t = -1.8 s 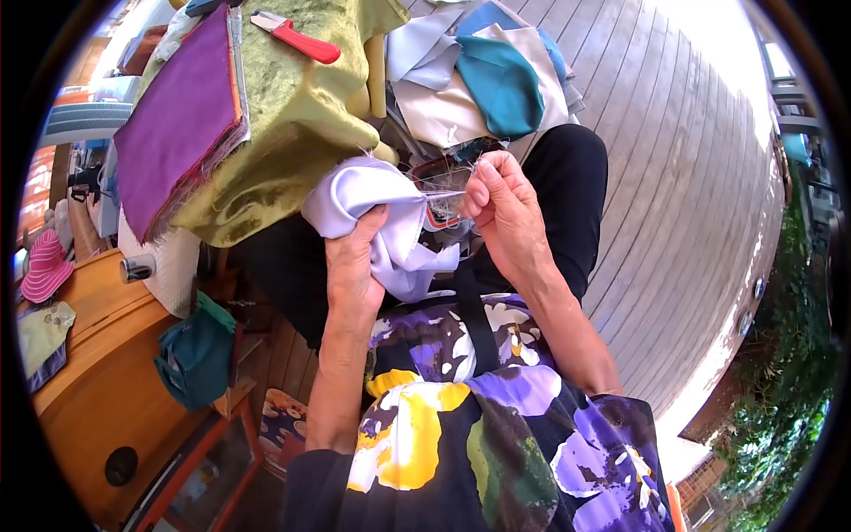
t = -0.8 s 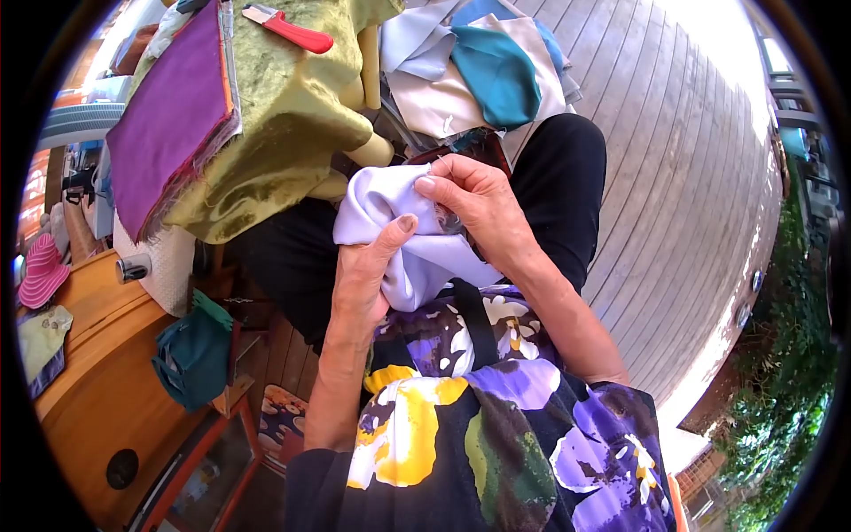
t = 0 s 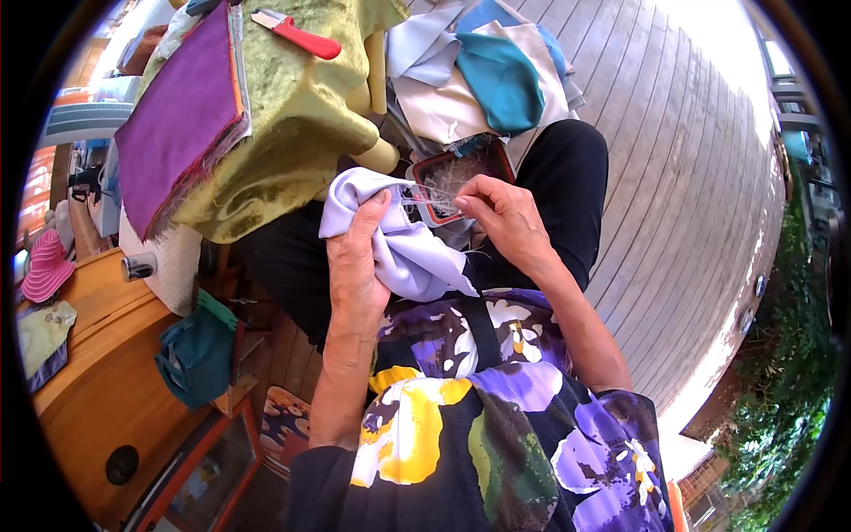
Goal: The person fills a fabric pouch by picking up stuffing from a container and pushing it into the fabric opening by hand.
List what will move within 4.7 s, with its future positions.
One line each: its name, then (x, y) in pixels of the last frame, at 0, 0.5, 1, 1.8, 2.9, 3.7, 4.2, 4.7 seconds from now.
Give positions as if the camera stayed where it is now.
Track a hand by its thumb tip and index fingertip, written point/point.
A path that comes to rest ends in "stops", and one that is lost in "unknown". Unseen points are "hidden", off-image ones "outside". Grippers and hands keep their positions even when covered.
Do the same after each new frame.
lavender satin fabric piece: (396, 235) (411, 226) (419, 235) (408, 241) (419, 228) (380, 244) (365, 224) (333, 240)
left hand: (384, 200)/(377, 182) (434, 239)/(419, 188) (443, 251)/(435, 228) (365, 215)/(354, 154) (393, 259)/(393, 255) (311, 251)/(318, 223) (325, 233)/(335, 209) (320, 238)/(330, 212)
right hand: (463, 208)/(463, 204) (434, 169)/(420, 177) (437, 154)/(428, 160) (437, 246)/(401, 221) (466, 156)/(459, 162) (326, 383)/(313, 376) (488, 136)/(440, 158) (452, 178)/(425, 173)

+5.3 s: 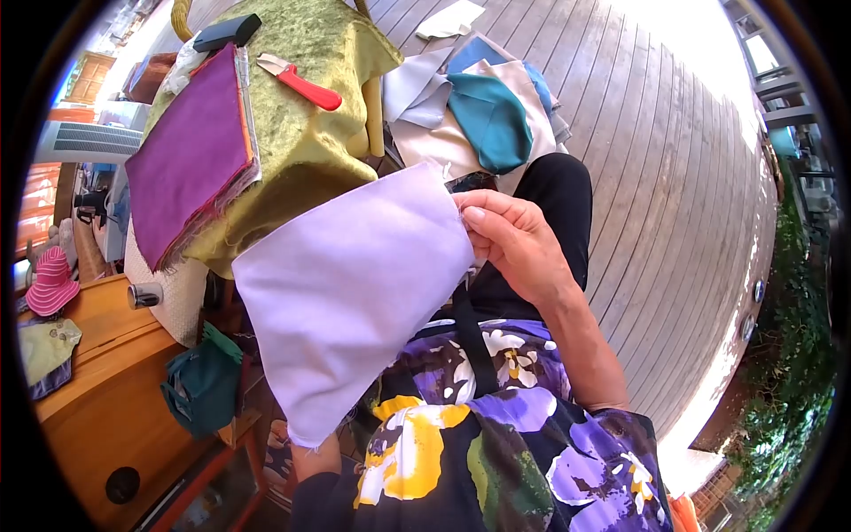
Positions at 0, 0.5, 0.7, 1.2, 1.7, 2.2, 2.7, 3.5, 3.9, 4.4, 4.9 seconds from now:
lavender satin fabric piece: (348, 282) (347, 291) (370, 308) (382, 307) (413, 290) (390, 286) (413, 289) (413, 307) (417, 309) stops
left hand: (335, 273)/(341, 250) (334, 275)/(340, 249) (335, 280)/(341, 252) (369, 299)/(340, 256) (422, 282)/(427, 267) (351, 259)/(366, 255) (396, 289)/(397, 294) (401, 280)/(404, 276) (403, 283)/(404, 280) (409, 280)/(411, 276) (417, 289)/(417, 286)
right hand: (466, 213)/(444, 212) (470, 226)/(456, 209) (483, 215)/(474, 211) (508, 209)/(496, 217) (414, 214)/(393, 226) (435, 276)/(431, 273) (429, 240)/(427, 247) (423, 268)/(424, 265) (440, 243)/(437, 249) (427, 275)/(430, 274) (427, 270)/(426, 271)

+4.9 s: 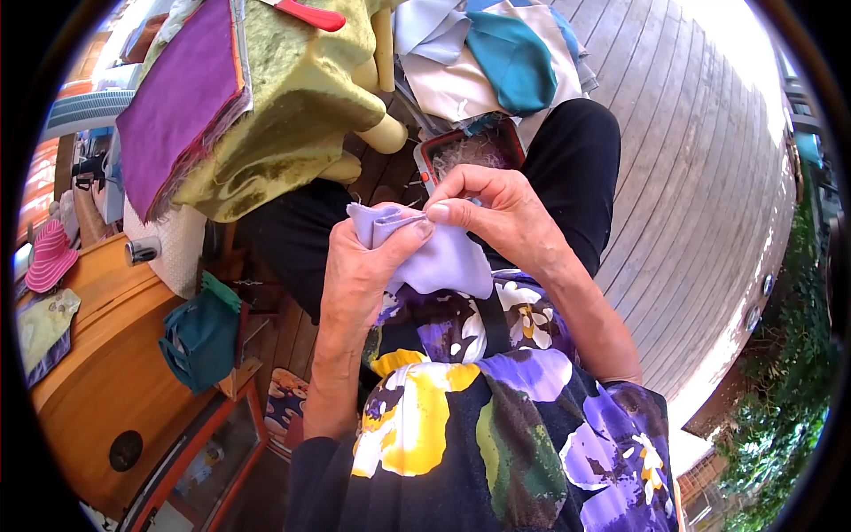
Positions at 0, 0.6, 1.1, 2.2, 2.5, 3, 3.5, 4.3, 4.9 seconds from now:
lavender satin fabric piece: (431, 253) (429, 249) (431, 240) (431, 256) (428, 267) (426, 270) (424, 262) (431, 256) (420, 249)
left hand: (425, 226)/(425, 224) (422, 228)/(412, 216) (420, 223)/(418, 217) (435, 239)/(436, 237) (436, 241)/(439, 237) (431, 243)/(435, 238) (422, 234)/(426, 228) (434, 228)/(440, 228) (402, 213)/(413, 220)
right hand: (438, 204)/(436, 207) (473, 156)/(464, 166) (450, 181)/(450, 189) (448, 186)/(448, 193) (440, 217)/(444, 225) (439, 233)/(445, 243) (450, 230)/(448, 235) (463, 174)/(462, 184) (481, 186)/(469, 167)

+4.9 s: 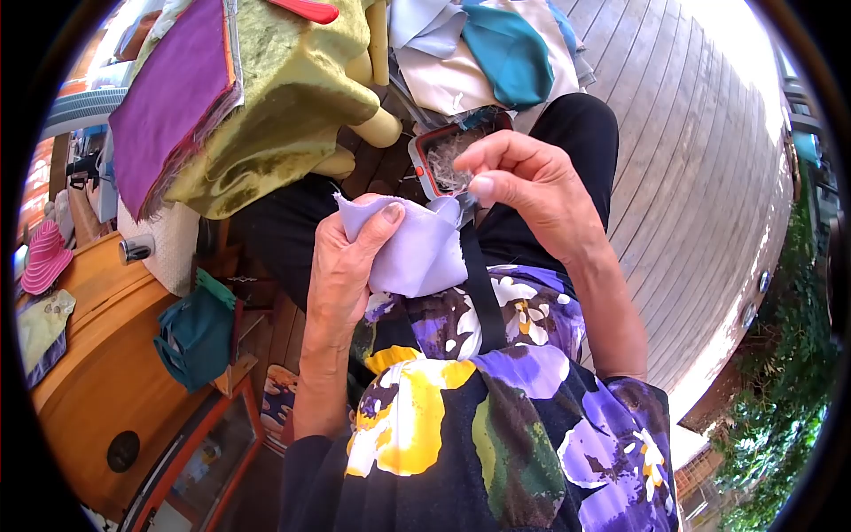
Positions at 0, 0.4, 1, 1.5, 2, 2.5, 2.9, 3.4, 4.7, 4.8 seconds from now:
lavender satin fabric piece: (415, 245) (423, 251) (419, 249) (422, 249) (382, 216) (398, 219) (406, 217) (433, 235) (409, 231) (412, 232)
left hand: (395, 207)/(407, 215) (428, 237)/(424, 229) (416, 223)/(420, 215) (426, 222)/(428, 216) (336, 186)/(347, 181) (366, 187)/(385, 189) (381, 183)/(403, 179) (418, 215)/(420, 215) (391, 192)/(399, 200) (392, 192)/(399, 199)
right hand: (477, 180)/(465, 161) (462, 193)/(464, 199) (488, 141)/(477, 140) (471, 160)/(458, 176) (534, 122)/(515, 130) (421, 206)/(429, 200) (426, 205)/(430, 204) (451, 171)/(450, 176) (427, 205)/(426, 200) (423, 210)/(424, 208)

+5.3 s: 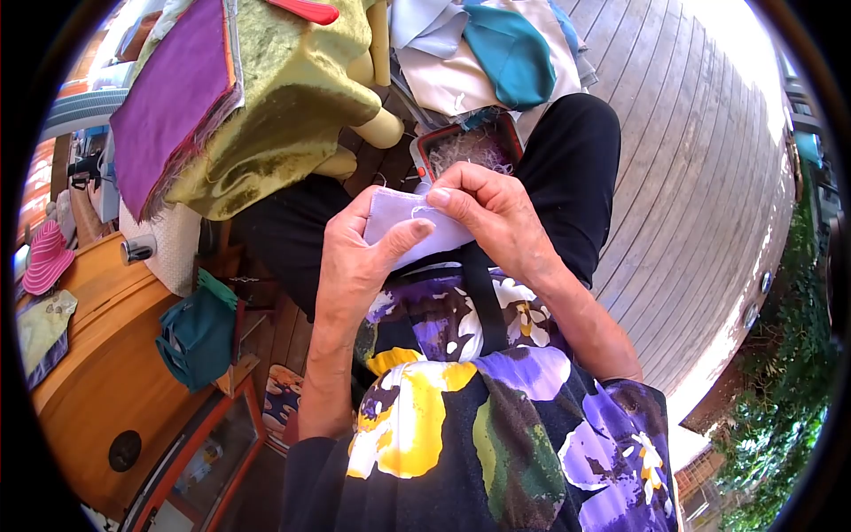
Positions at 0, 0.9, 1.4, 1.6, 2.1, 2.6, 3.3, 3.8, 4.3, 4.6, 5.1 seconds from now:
left hand: (412, 210)/(411, 214) (421, 226)/(424, 216) (425, 223)/(423, 217) (423, 224)/(422, 218) (421, 229)/(423, 219) (420, 225)/(424, 218) (402, 221)/(406, 211) (382, 199)/(381, 194) (383, 197)/(393, 202) (377, 191)/(388, 196) (387, 204)/(392, 214)
right hand: (436, 200)/(435, 207) (436, 197)/(432, 188) (435, 213)/(440, 206) (438, 199)/(445, 194) (439, 202)/(436, 196) (453, 180)/(450, 173) (448, 202)/(430, 165) (436, 205)/(430, 208) (444, 185)/(448, 197) (477, 166)/(462, 156) (447, 179)/(443, 184)

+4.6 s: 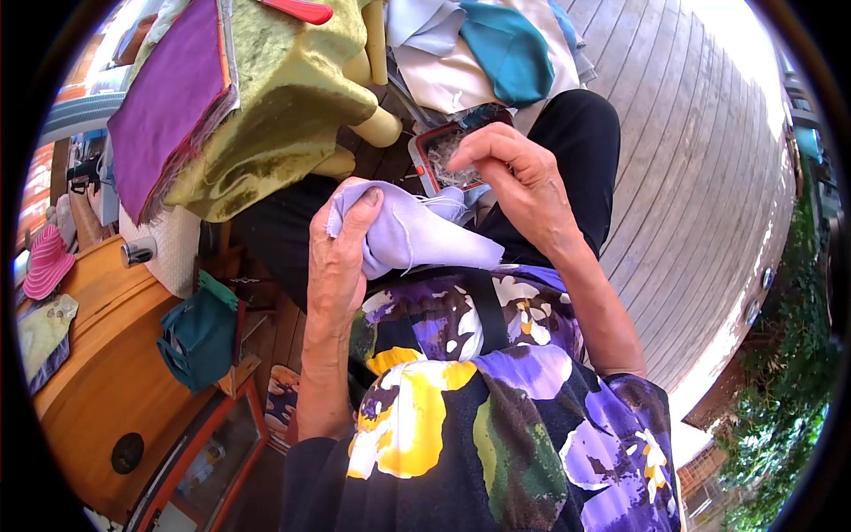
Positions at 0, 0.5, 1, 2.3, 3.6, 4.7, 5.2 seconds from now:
lavender satin fabric piece: (412, 231) (413, 239) (416, 244) (425, 251) (423, 232) (397, 224) (412, 214)
left hand: (374, 191)/(385, 195) (384, 203)/(389, 214) (395, 217)/(397, 222) (430, 247)/(422, 238) (397, 217)/(402, 207) (365, 192)/(370, 192) (381, 204)/(387, 191)
right hand: (474, 164)/(459, 154) (444, 178)/(440, 183) (493, 142)/(475, 127) (434, 175)/(426, 161) (444, 168)/(446, 183) (424, 223)/(419, 204) (485, 145)/(479, 152)

